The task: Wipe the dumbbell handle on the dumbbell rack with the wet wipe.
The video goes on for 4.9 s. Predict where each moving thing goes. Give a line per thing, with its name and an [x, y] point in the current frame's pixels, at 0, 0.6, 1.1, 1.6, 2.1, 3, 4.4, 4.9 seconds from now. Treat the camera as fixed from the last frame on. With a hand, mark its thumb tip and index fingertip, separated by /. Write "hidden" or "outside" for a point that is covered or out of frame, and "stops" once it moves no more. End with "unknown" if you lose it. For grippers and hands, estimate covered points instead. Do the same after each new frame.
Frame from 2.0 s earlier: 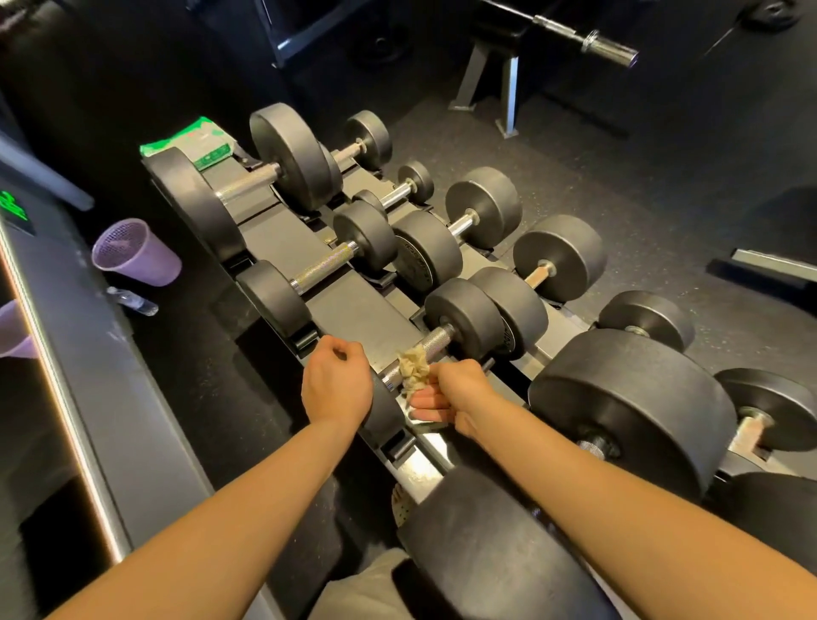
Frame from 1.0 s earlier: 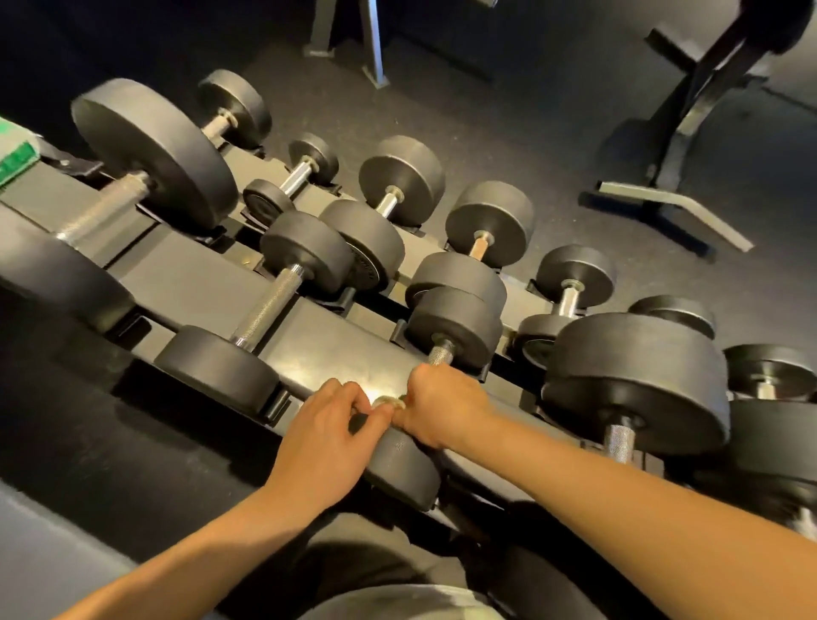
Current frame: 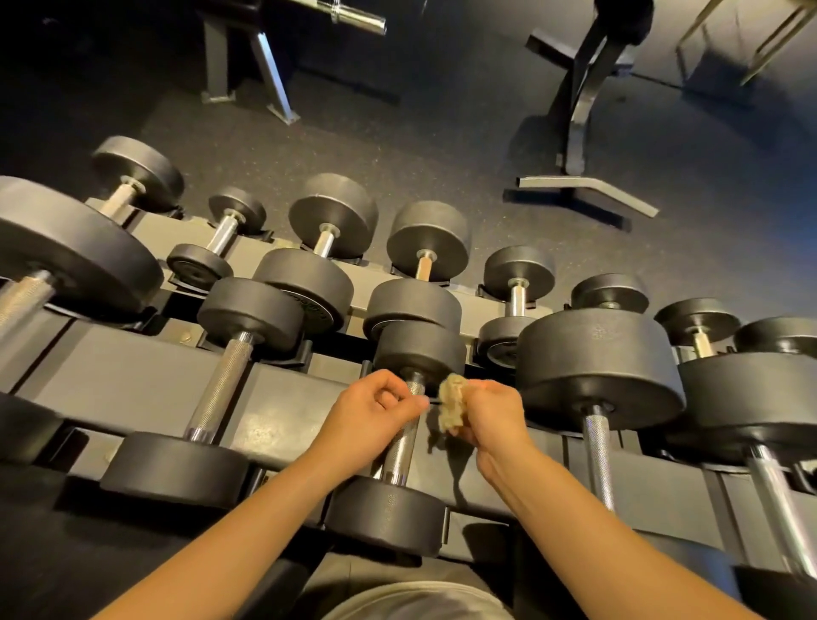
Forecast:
crumpled wet wipe: [451, 403] [410, 392] [410, 394] [418, 387] [423, 386] hidden [428, 383] [437, 394]
left hand: [426, 399]/[414, 400] [391, 385]/[395, 381] [417, 371]/[413, 391] [435, 374]/[408, 398] [419, 374]/[427, 390] [435, 374]/[417, 376] [418, 399]/[422, 384] [429, 405]/[440, 383]
right hand: [452, 393]/[447, 391] [426, 405]/[414, 386] [423, 397]/[414, 413] [429, 388]/[424, 394] [466, 353]/[471, 353] [442, 348]/[441, 332] [439, 361]/[445, 329] [439, 360]/[444, 329]

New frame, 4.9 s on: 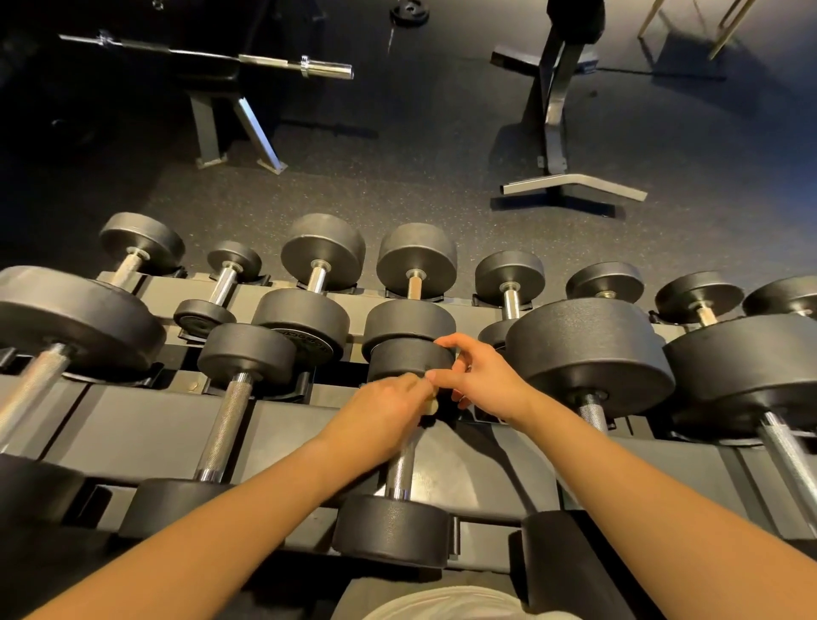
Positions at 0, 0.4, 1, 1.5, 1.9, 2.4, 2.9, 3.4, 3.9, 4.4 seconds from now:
crumpled wet wipe: [430, 405] [405, 466] [394, 443] [390, 426] [388, 417] [416, 430] [421, 415] [426, 449] [416, 444] [357, 464]
left hand: [423, 417]/[432, 394] [403, 460]/[397, 463] [395, 437]/[384, 446] [382, 435]/[391, 450] [380, 406]/[388, 405] [415, 404]/[424, 409] [414, 485]/[387, 477] [413, 482]/[373, 496] [416, 512]/[395, 495] [369, 486]/[368, 473]
right hand: [426, 372]/[430, 342] [428, 372]/[431, 342] [428, 371]/[429, 343] [429, 370]/[430, 343] [429, 372]/[430, 343] [416, 419]/[420, 400] [417, 397]/[413, 401] [433, 435]/[430, 438] [424, 445]/[415, 447] [360, 473]/[362, 491]

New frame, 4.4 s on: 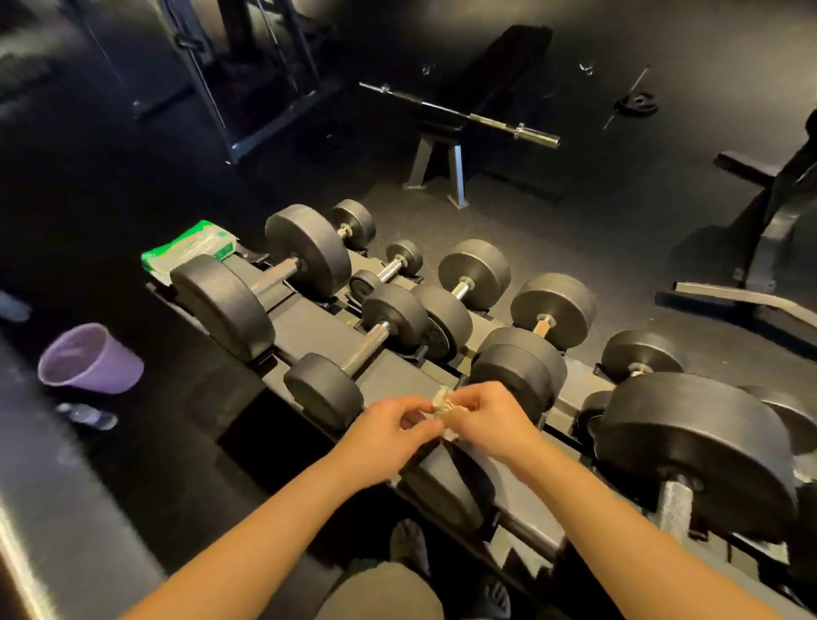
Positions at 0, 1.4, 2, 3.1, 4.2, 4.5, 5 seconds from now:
crumpled wet wipe: [443, 404] [359, 355] [389, 342] [379, 324] [378, 333] [354, 352] [374, 315]
left hand: [446, 420]/[448, 416] [357, 344]/[345, 350] [392, 323]/[381, 336] [378, 318]/[377, 333] [374, 332]/[364, 339] [355, 357]/[340, 353] [320, 331]/[324, 333]
right hand: [441, 415]/[438, 426] [424, 285]/[422, 283] [415, 288]/[401, 297] [384, 332]/[376, 330] [384, 337]/[382, 341] [361, 352]/[359, 352] [375, 313]/[381, 306]

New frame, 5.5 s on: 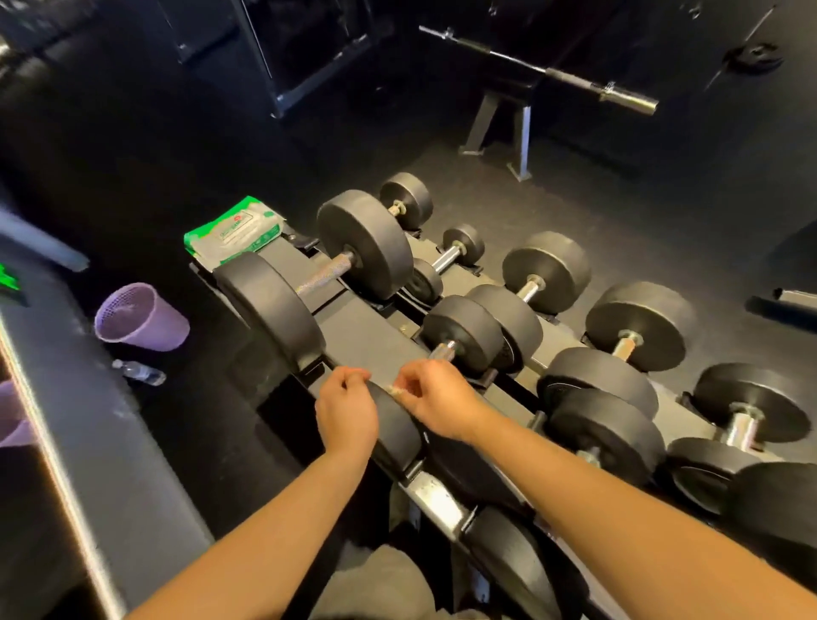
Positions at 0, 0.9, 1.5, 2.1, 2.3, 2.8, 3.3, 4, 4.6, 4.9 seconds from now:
crumpled wet wipe: [397, 390] [439, 366] [449, 352] [404, 382] [393, 392] [410, 390] [426, 388] [404, 330] [420, 421] [411, 403]
right hand: [394, 388]/[399, 395] [445, 365]/[434, 374] [451, 363]/[450, 364] [413, 385]/[413, 390] [408, 394]/[409, 406] [381, 382]/[391, 395] [447, 397]/[435, 403] [405, 353]/[421, 363] [430, 432]/[424, 440] [402, 406]/[405, 419]

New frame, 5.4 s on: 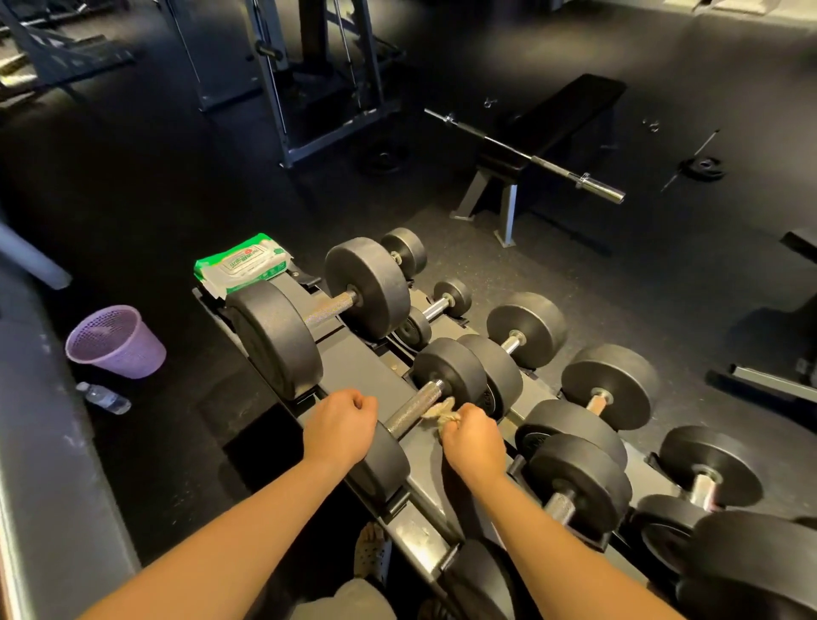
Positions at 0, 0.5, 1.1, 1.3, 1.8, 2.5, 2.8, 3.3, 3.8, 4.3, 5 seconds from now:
crumpled wet wipe: [442, 413] [410, 430] [426, 384] [433, 378] [436, 381] [396, 410] [421, 382] [393, 419] [373, 345] [305, 313] [299, 316]
left hand: [362, 401]/[357, 424] [405, 403]/[408, 393] [428, 390]/[419, 387] [423, 378]/[424, 377] [430, 378]/[426, 395] [399, 417]/[383, 413] [431, 380]/[418, 384] [394, 432]/[386, 418] [379, 352]/[380, 347] [265, 278]/[265, 274] [262, 281]/[266, 276]
right hand: [451, 419]/[453, 428] [407, 426]/[410, 437] [441, 381]/[427, 393] [471, 366]/[461, 372] [464, 365]/[465, 371] [464, 366]/[467, 373] [463, 365]/[466, 375] [453, 379]/[449, 385] [377, 345]/[371, 350] [306, 313]/[305, 305] [303, 310]/[307, 312]

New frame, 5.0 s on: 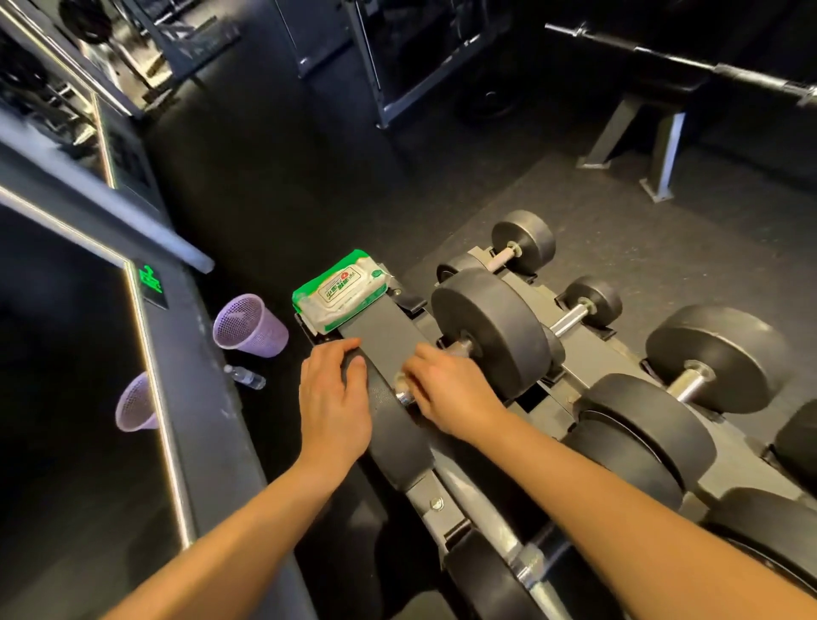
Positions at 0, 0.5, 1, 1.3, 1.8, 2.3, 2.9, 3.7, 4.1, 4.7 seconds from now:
crumpled wet wipe: [402, 382] [436, 387] [399, 362] hidden hidden hidden [412, 392] [455, 358] [425, 396] [458, 371]
right hand: [407, 376]/[412, 374] [443, 388]/[448, 390] [405, 370]/[409, 370] [390, 378]/[398, 389] [402, 394]/[402, 401] [415, 410]/[402, 392] [410, 402]/[410, 404] [460, 376]/[452, 368] [430, 406]/[419, 410] [453, 382]/[446, 382]

